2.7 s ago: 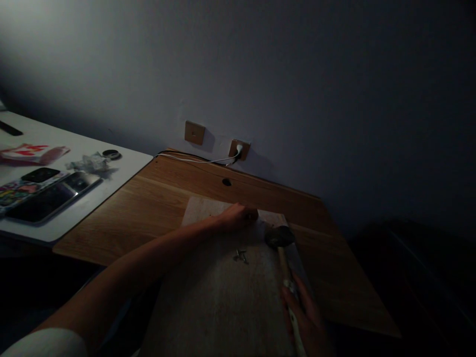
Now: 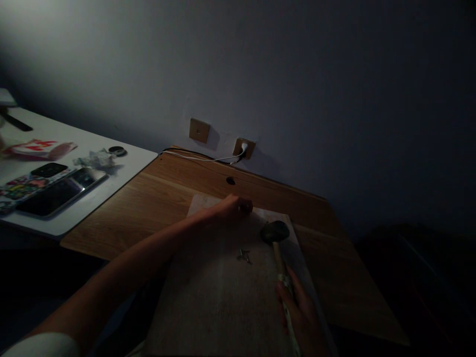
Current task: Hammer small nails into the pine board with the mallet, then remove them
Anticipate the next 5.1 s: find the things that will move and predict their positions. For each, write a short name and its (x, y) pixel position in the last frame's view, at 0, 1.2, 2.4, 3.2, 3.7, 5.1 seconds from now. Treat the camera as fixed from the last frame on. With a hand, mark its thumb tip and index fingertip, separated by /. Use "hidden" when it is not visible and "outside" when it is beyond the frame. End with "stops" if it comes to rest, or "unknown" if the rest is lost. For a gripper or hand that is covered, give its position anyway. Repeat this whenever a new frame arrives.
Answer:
black mallet with white handle: (281, 268) (268, 249) (269, 250) (267, 253) (275, 271) (276, 272)
left hand: (242, 214)/(247, 215) (246, 221)/(253, 212) (245, 221)/(254, 211) (244, 219)/(255, 211) (243, 244)/(244, 241) (234, 216)/(235, 221)
right hand: (278, 276)/(279, 265) (261, 257)/(266, 242) (263, 259)/(265, 244) (262, 260)/(264, 246) (273, 284)/(274, 266) (275, 282)/(273, 268)

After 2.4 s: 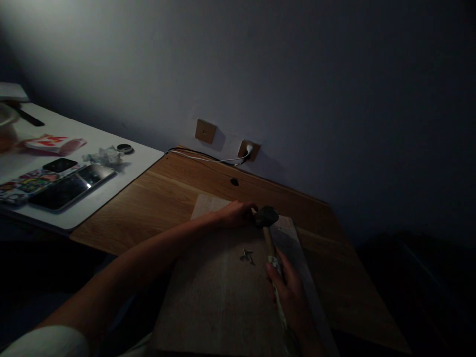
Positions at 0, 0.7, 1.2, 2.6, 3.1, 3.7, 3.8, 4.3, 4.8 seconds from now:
black mallet with white handle: (272, 252) (271, 254) (278, 273) (279, 274) (279, 273) (265, 251) (263, 251) (262, 251) (272, 265)
left hand: (248, 222)/(258, 213) (248, 221)/(258, 213) (246, 245)/(247, 242) (238, 217)/(239, 222) (240, 217)/(246, 222) (238, 218)/(248, 213) (238, 218)/(248, 212) (237, 218)/(248, 211) (236, 230)/(240, 223)
right hand: (267, 260)/(268, 246) (266, 262)/(267, 248) (276, 285)/(277, 268) (279, 284)/(276, 270) (277, 284)/(276, 268) (260, 258)/(260, 243) (258, 257)/(259, 242) (256, 257)/(259, 243) (268, 273)/(267, 258)

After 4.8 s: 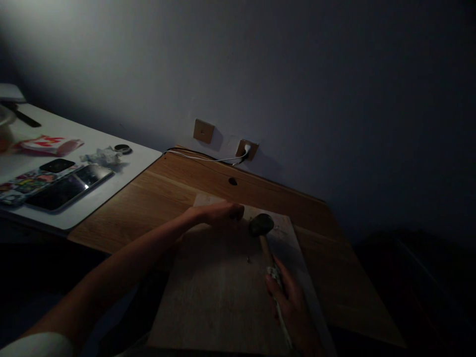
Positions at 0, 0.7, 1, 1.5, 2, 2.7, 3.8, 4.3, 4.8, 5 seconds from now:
black mallet with white handle: (270, 263) (270, 264) (270, 264) (269, 264) (269, 264) (253, 246) (267, 265) (267, 264) (262, 261) (253, 249)
left hand: (235, 228)/(238, 222) (227, 222)/(234, 224) (227, 213)/(233, 215) (225, 213)/(230, 216) (228, 213)/(234, 215) (230, 217)/(239, 207) (243, 250)/(248, 253) (226, 216)/(232, 218) (222, 213)/(227, 214) (221, 214)/(232, 206)
right hand: (266, 270)/(265, 256) (266, 271)/(266, 259) (267, 270)/(266, 259) (266, 272)/(266, 259) (266, 271)/(266, 259) (248, 253)/(249, 239) (262, 271)/(264, 258) (263, 271)/(264, 258) (256, 268)/(258, 254) (248, 255)/(249, 242)

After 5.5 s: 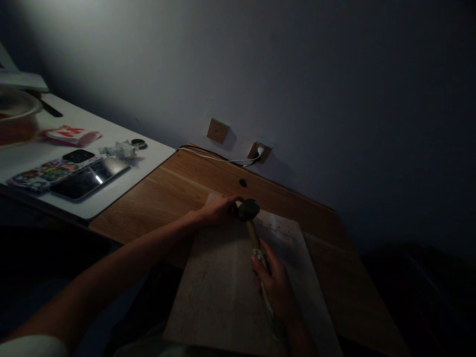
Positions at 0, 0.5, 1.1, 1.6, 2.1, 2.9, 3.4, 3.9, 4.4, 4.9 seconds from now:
black mallet with white handle: (256, 247) (271, 262) (276, 269) (275, 270) (265, 259) (250, 244) (284, 272) (285, 278) (286, 284) (286, 284)
left hand: (232, 215)/(243, 203) (238, 217)/(246, 205) (256, 261)/(253, 262) (225, 211)/(231, 212) (225, 213)/(232, 212) (223, 213)/(235, 202) (225, 213)/(233, 206) (223, 213)/(231, 205) (202, 278)/(211, 269) (196, 282)/(214, 267)
right hand: (252, 253)/(252, 239) (266, 269)/(266, 256) (274, 279)/(274, 264) (274, 278)/(272, 266) (262, 266)/(260, 252) (246, 248)/(246, 234) (281, 278)/(271, 287) unknown

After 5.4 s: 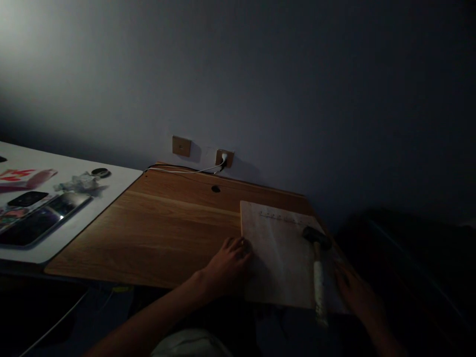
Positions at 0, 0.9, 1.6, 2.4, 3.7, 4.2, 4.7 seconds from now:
pale pine board: (286, 250) (257, 257) (213, 262) (208, 261) stops
small metal nail: (266, 214) (266, 214) (266, 214) hidden hidden (200, 212) hidden
small metal nail: (260, 213) (260, 213) (225, 212) (185, 210) hidden hidden hidden
left hand: (254, 277)/(252, 257) (215, 267)/(216, 263) (182, 226)/(187, 218) (188, 216)/(195, 212) (200, 208)/(195, 207) (200, 215)/(198, 214) (203, 202)/(198, 207)
right hand: (336, 271)/(331, 264) (318, 278)/(315, 267) (268, 249)/(267, 238) (252, 225)/(253, 219) (248, 198)/(248, 195) (241, 198)/(242, 199) (235, 209)/(238, 211)

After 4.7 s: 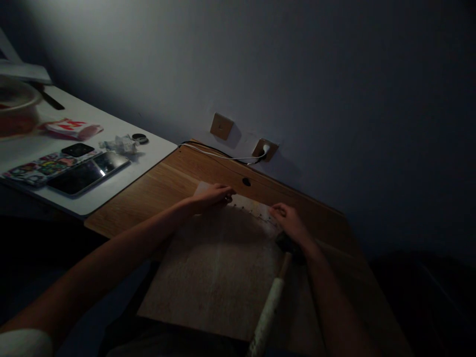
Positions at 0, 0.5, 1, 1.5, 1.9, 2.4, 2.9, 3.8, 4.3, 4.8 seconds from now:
pale pine board: (231, 256) (231, 256) (231, 256) (231, 256) (231, 256) (231, 256) (231, 256) (231, 256) (231, 256) (215, 241)
left hand: (236, 192)/(230, 196) (234, 206)/(232, 210) (241, 194)/(233, 197) (241, 206)/(242, 204) (238, 208)/(242, 211) (251, 199)/(245, 203) (246, 199)/(248, 212) (256, 238)/(247, 244) (246, 281)/(250, 264) (189, 294)/(202, 280)
right hand: (270, 209)/(272, 212) (270, 202)/(274, 210) (278, 196)/(277, 205) (258, 214)/(260, 215) (275, 196)/(275, 208) (251, 212)/(249, 212) (243, 208)/(242, 211) (272, 226)/(268, 209) (310, 290)/(306, 279) (279, 287)/(278, 274)

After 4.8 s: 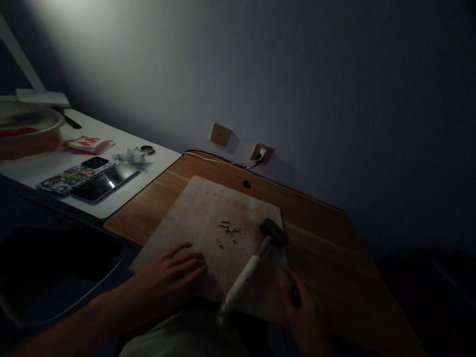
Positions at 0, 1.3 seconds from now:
pale pine board: (219, 239) (212, 227)
left hand: (198, 286)/(209, 274) (165, 236)/(168, 224)
right hand: (281, 279)/(281, 269) (269, 267)/(267, 255)

